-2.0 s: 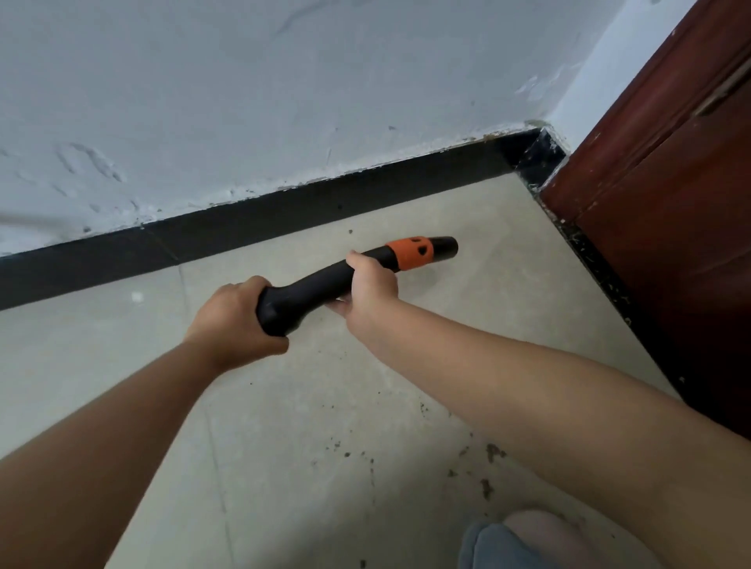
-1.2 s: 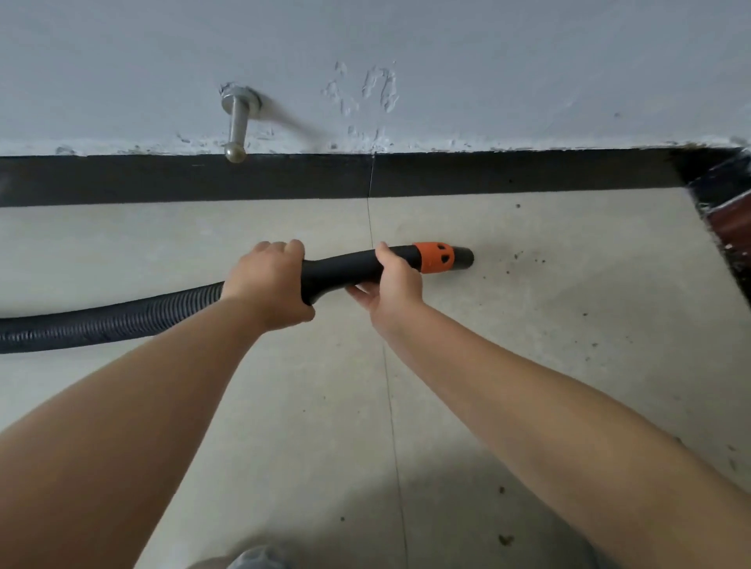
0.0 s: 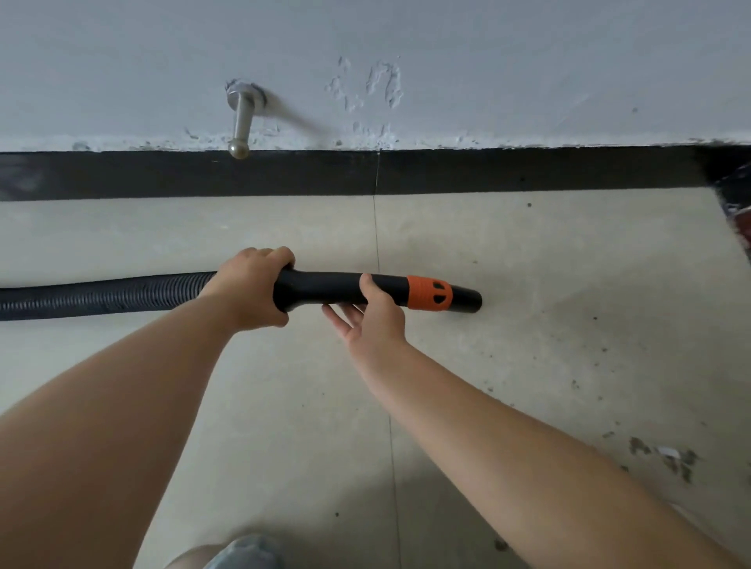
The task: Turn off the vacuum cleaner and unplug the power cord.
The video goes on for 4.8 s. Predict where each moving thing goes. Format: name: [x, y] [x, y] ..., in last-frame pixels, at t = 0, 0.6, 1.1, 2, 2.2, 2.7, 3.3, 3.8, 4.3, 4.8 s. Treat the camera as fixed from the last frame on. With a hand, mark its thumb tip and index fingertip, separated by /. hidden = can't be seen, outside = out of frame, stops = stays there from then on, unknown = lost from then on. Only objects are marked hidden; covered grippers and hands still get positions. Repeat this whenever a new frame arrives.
black vacuum hose with orange-collared nozzle: [329, 287] [490, 285] [502, 287] [465, 297] [381, 287] [399, 304] [501, 305] [447, 237] [409, 254] hidden
left hand: [286, 308]/[290, 272] [455, 297]/[460, 261] [465, 298]/[474, 264] [423, 293]/[441, 266] [333, 290]/[352, 258] [359, 295]/[375, 271] [464, 310]/[469, 282] [424, 278]/[415, 236] [306, 318]/[337, 263] unknown
right hand: [349, 277]/[353, 280] [528, 271]/[516, 279] [541, 275]/[526, 282] [510, 294]/[481, 298] [419, 282]/[398, 285] [438, 306]/[407, 309] [540, 288]/[526, 295] [483, 197]/[478, 224] [455, 164]/[498, 218] unknown

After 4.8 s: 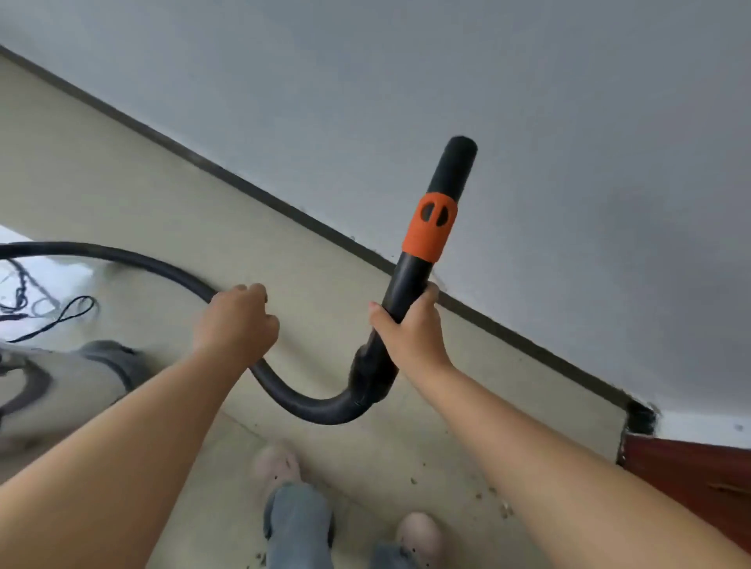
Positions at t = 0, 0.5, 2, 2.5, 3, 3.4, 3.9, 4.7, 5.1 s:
black vacuum hose with orange-collared nozzle: [375, 366] outside outside outside outside outside outside outside outside
gray canister vacuum cleaner with orange knobs: [59, 399] outside outside outside outside outside outside outside hidden
left hand: [259, 309]/[256, 296] outside outside outside outside outside outside outside outside
right hand: [371, 301]/[402, 282] outside outside outside outside outside outside outside outside

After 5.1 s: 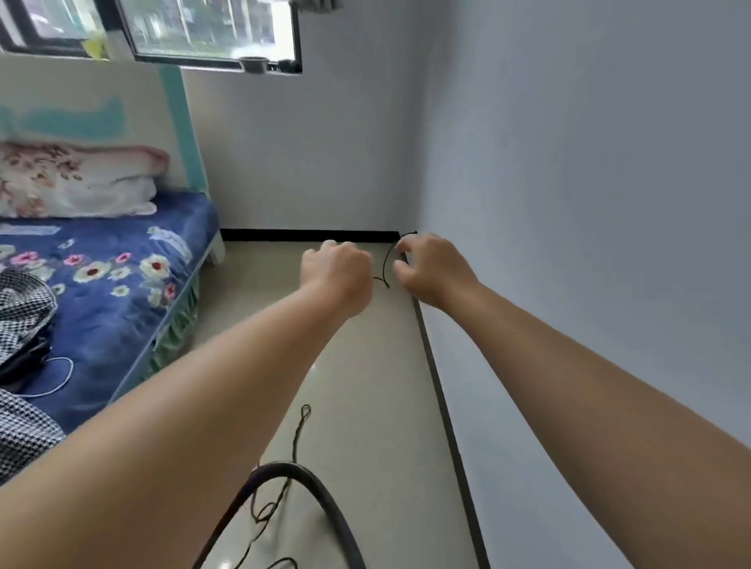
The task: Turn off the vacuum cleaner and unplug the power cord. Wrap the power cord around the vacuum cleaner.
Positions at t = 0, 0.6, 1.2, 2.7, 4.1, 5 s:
black power cord with plug: [296, 440] [296, 440] [296, 440] [388, 240] [316, 237] [185, 311]
left hand: [356, 264]/[360, 262] [420, 95]/[410, 100] [366, 127]/[361, 127] [414, 216]/[419, 223] [339, 238]/[341, 240] [223, 313]/[231, 309]
right hand: [398, 257]/[396, 246] [447, 100]/[444, 95] [391, 131]/[391, 130] [415, 235]/[415, 242] [283, 237]/[290, 230] [150, 319]/[147, 289]

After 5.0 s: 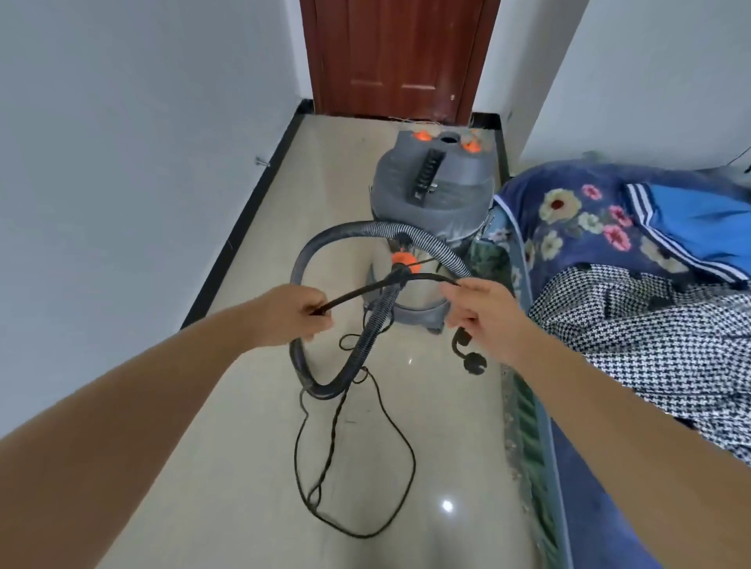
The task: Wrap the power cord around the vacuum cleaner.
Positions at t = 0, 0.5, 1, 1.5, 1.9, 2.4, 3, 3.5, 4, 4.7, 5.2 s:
black power cord with plug: [381, 285] [392, 186] [316, 154] [342, 42] [441, 67] [462, 107] [509, 124] [530, 142] [552, 183] [424, 165] [498, 174]
left hand: [334, 316]/[322, 329] [373, 143]/[366, 149] [256, 171]/[267, 178] outside [435, 71]/[419, 82] [437, 126]/[427, 115] [471, 124]/[478, 121] [494, 125]/[492, 130] [555, 132]/[537, 140] [456, 135]/[464, 143] [504, 138]/[510, 139]
right hand: [435, 290]/[455, 314] [439, 173]/[451, 173] [370, 110]/[389, 111] [359, 19]/[365, 19] [472, 18]/[477, 18] [499, 43]/[498, 39] [544, 60]/[549, 63] [585, 71]/[580, 78] [611, 116]/[592, 134] [466, 156]/[451, 149] [522, 174]/[530, 176]

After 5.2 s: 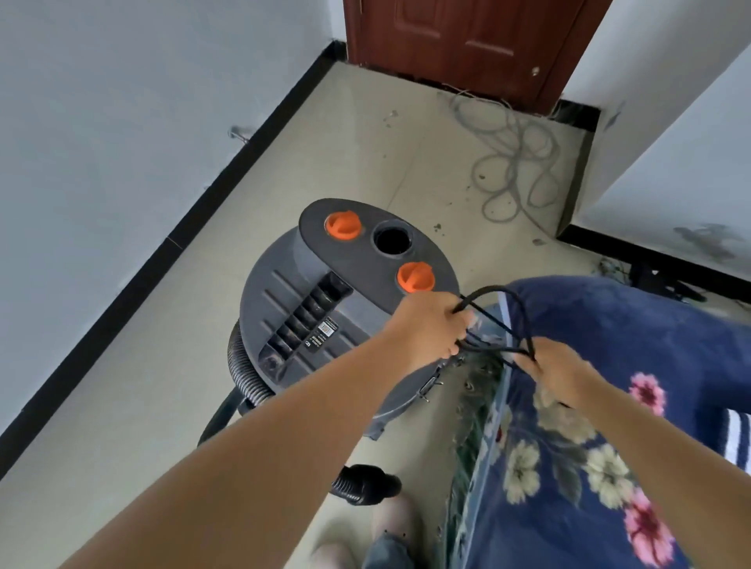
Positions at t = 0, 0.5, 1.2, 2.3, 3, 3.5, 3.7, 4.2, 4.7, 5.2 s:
black vacuum hose with orange-collared nozzle: [244, 375] [244, 375] [244, 375] [179, 347] [177, 325] [184, 346] [182, 348] [187, 356] [252, 289] [391, 193]
gray canister vacuum cleaner with orange knobs: [340, 305] [340, 305] [340, 305] [343, 313] [341, 304] [349, 304] [349, 306] [347, 308] [357, 255] [392, 162]
black power cord with plug: [493, 291] [355, 338] [271, 275] [255, 294] [246, 284] [199, 261] [203, 293] [254, 277] [316, 273] [374, 197]
left hand: [458, 307]/[457, 330] [282, 328]/[282, 324] [221, 283]/[231, 277] [192, 301]/[202, 305] [181, 283]/[184, 273] [160, 236]/[150, 249] [131, 286]/[138, 274] [199, 284]/[197, 258] [307, 195]/[312, 165] [375, 115]/[371, 89]
right hand: [506, 344]/[515, 361] [400, 396]/[431, 405] [355, 394]/[350, 356] [307, 297]/[346, 310] [310, 301]/[331, 302] [313, 301]/[354, 299] [315, 301]/[362, 299] [306, 313]/[353, 302] [335, 261]/[384, 228] [415, 166]/[423, 117]

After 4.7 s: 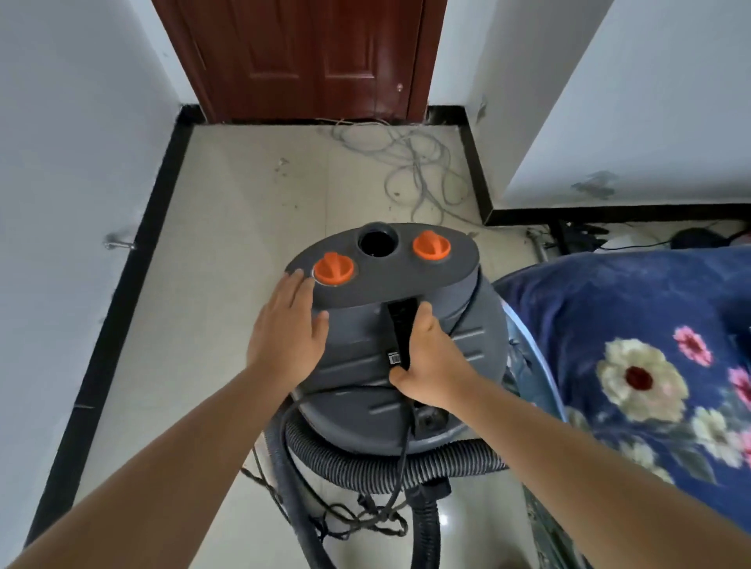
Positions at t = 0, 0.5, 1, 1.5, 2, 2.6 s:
black vacuum hose with orange-collared nozzle: [358, 472] [420, 299] [418, 224] [500, 190] [611, 187] [629, 198]
gray canister vacuum cleaner with orange knobs: [393, 340] [368, 220] [366, 169] [437, 148] [550, 146] [579, 151]
black power cord with plug: [370, 387] [379, 270] [419, 197] [495, 168] [620, 161] [639, 177]
left hand: [321, 303]/[306, 265] [340, 183]/[319, 156] [361, 126]/[345, 105] [451, 98]/[429, 93] [588, 116]/[564, 129] [600, 102]/[583, 83]
right hand: [388, 363]/[416, 301] [402, 220]/[386, 168] [408, 136]/[392, 116] [490, 130]/[472, 106] [614, 140]/[594, 111] [629, 153]/[625, 117]

